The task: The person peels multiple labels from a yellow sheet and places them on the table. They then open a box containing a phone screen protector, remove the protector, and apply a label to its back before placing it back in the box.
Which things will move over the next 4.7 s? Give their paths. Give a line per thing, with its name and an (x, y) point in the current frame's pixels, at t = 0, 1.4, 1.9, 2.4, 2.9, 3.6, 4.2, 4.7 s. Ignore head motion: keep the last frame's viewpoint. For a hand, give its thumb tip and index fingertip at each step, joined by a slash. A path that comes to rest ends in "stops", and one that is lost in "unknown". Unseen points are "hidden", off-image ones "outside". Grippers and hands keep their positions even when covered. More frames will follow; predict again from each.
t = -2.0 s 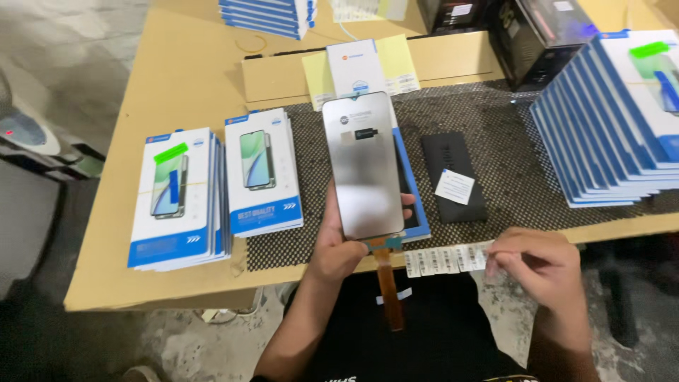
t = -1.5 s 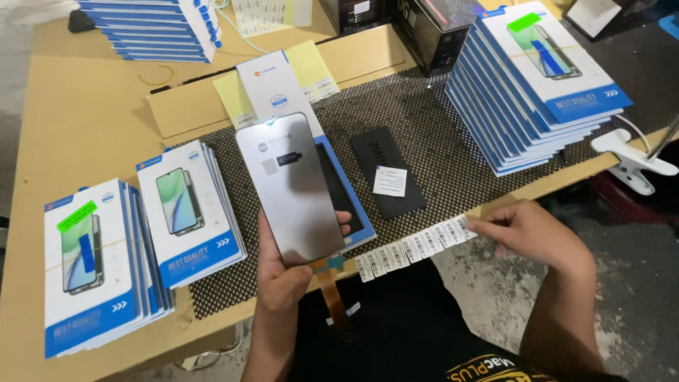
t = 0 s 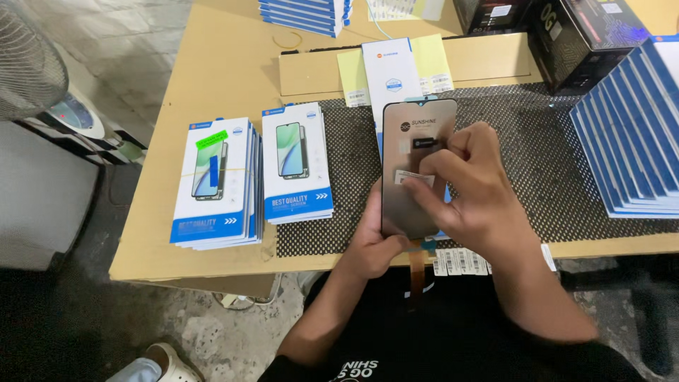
phone screen with ribbon cable: (417, 168) (413, 170) (400, 165) (410, 170) (412, 168) (413, 163) (409, 162) (428, 162)
small barcode label: (413, 179) (408, 178) (398, 169) (407, 173) (405, 174) (406, 173) (403, 171) hidden
left hand: (408, 240)/(388, 173) (418, 238)/(406, 177) (401, 236)/(396, 172) (411, 244)/(405, 179) (412, 228)/(406, 174) (416, 225)/(403, 168) (417, 221)/(401, 163) (427, 220)/(424, 159)
right hand: (409, 184)/(428, 178) (429, 180)/(498, 107) (448, 285)/(453, 265) (454, 282)/(462, 264) (450, 275)/(451, 259) (406, 252)/(406, 226) (419, 234)/(418, 208) (441, 211)/(445, 175)

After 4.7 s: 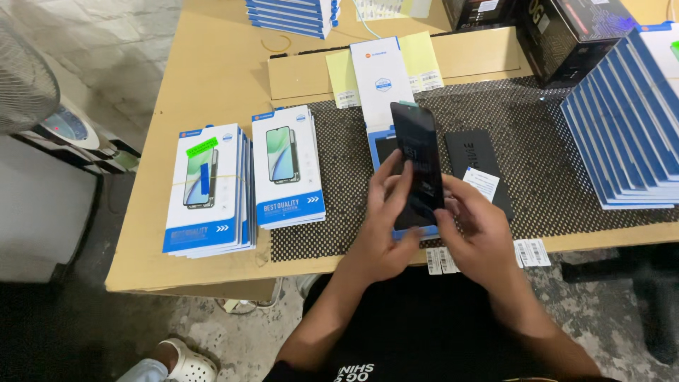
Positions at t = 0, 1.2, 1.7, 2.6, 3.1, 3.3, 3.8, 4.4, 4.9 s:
phone screen with ribbon cable: (418, 164) (418, 171) (411, 178) (407, 181) (402, 187) stops
small white printed card: (481, 185) (481, 185) (481, 185) (481, 185) (481, 185) (481, 185) (473, 190) (446, 189) (399, 204)
left hand: (420, 224)/(413, 163) (397, 201)/(400, 171) (401, 206)/(397, 181) (399, 210)/(397, 189) (379, 217)/(393, 195) (384, 222)/(393, 200) (386, 223)/(394, 204) (387, 225)/(394, 200) (392, 230)/(399, 222)
right hand: (434, 213)/(437, 176) (440, 206)/(443, 167) (433, 212)/(427, 183) (430, 220)/(431, 192) (425, 230)/(425, 203) (438, 226)/(437, 202) (478, 210)/(475, 189) (459, 201)/(460, 196) (410, 222)/(405, 221)

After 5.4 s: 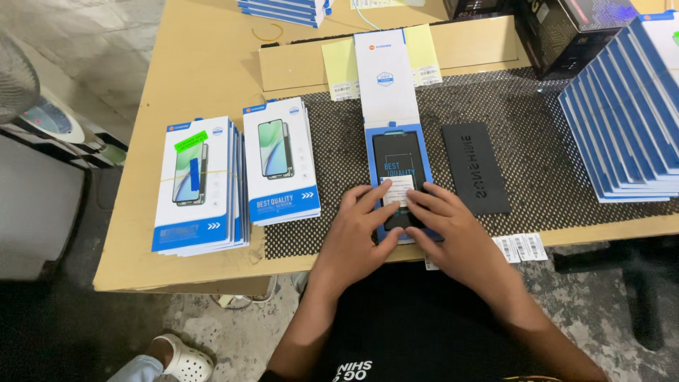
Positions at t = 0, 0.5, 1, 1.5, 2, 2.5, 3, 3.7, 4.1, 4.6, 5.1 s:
black foam sheet: (474, 168) (474, 168) (473, 166) (472, 166) (468, 162) (422, 174) (403, 177) stops
left hand: (399, 231)/(399, 206) (394, 230)/(399, 203) (395, 226)/(399, 199) (393, 227)/(399, 202) (391, 230)/(399, 206) (389, 226)/(393, 201) (384, 221)/(391, 193) (384, 228)/(399, 198) (390, 233)/(399, 198) (394, 237)/(401, 202) (397, 236)/(387, 194)
right hand: (409, 231)/(406, 206) (418, 238)/(411, 209) (456, 219)/(477, 170) (472, 211)/(487, 165) (470, 203)/(482, 195) (425, 219)/(438, 196) (395, 230)/(407, 199) (433, 236)/(416, 222) (428, 149)/(423, 127) (413, 132)/(412, 107) (431, 177)/(446, 145)

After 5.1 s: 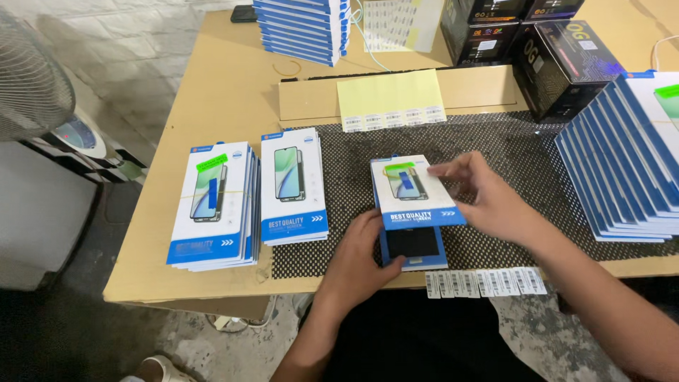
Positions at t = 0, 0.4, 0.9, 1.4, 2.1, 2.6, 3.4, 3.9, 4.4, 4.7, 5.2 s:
blue and white box with green sticker: (411, 207) (409, 212) (407, 213) (442, 187) (510, 189) (516, 191) (514, 196) stops
plain blue and white box: (293, 184) (293, 184) (293, 184) (293, 184) (293, 184) (293, 184) (293, 184) (287, 189) (306, 205) (368, 197) (400, 208)
left hand: (400, 261)/(392, 220) (400, 270)/(378, 219) (397, 272)/(390, 235) (431, 257)/(426, 224) (491, 244)/(504, 216) (495, 242)/(509, 218) (298, 268)/(286, 243) (285, 253)/(274, 234) (311, 268)/(297, 255) (363, 264)/(359, 250) (387, 267)/(389, 258)
right hand: (434, 206)/(448, 177) (441, 270)/(433, 228) (435, 274)/(432, 233) (474, 255)/(474, 213) (546, 249)/(542, 215) (554, 250)/(549, 216) (367, 292)/(349, 244) (333, 300)/(317, 233) (349, 284)/(337, 240) (404, 268)/(403, 240) (434, 269)/(429, 245)

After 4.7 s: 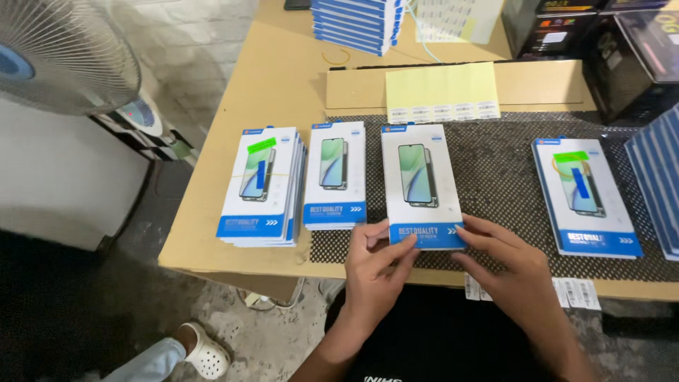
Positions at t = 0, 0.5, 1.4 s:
plain blue and white box: (421, 186) (450, 200) (450, 207)
left hand: (415, 251)/(413, 237) (435, 258)/(439, 248) (437, 264)/(426, 244)
right hand: (455, 260)/(457, 231) (484, 265)/(481, 240) (489, 274)/(480, 251)

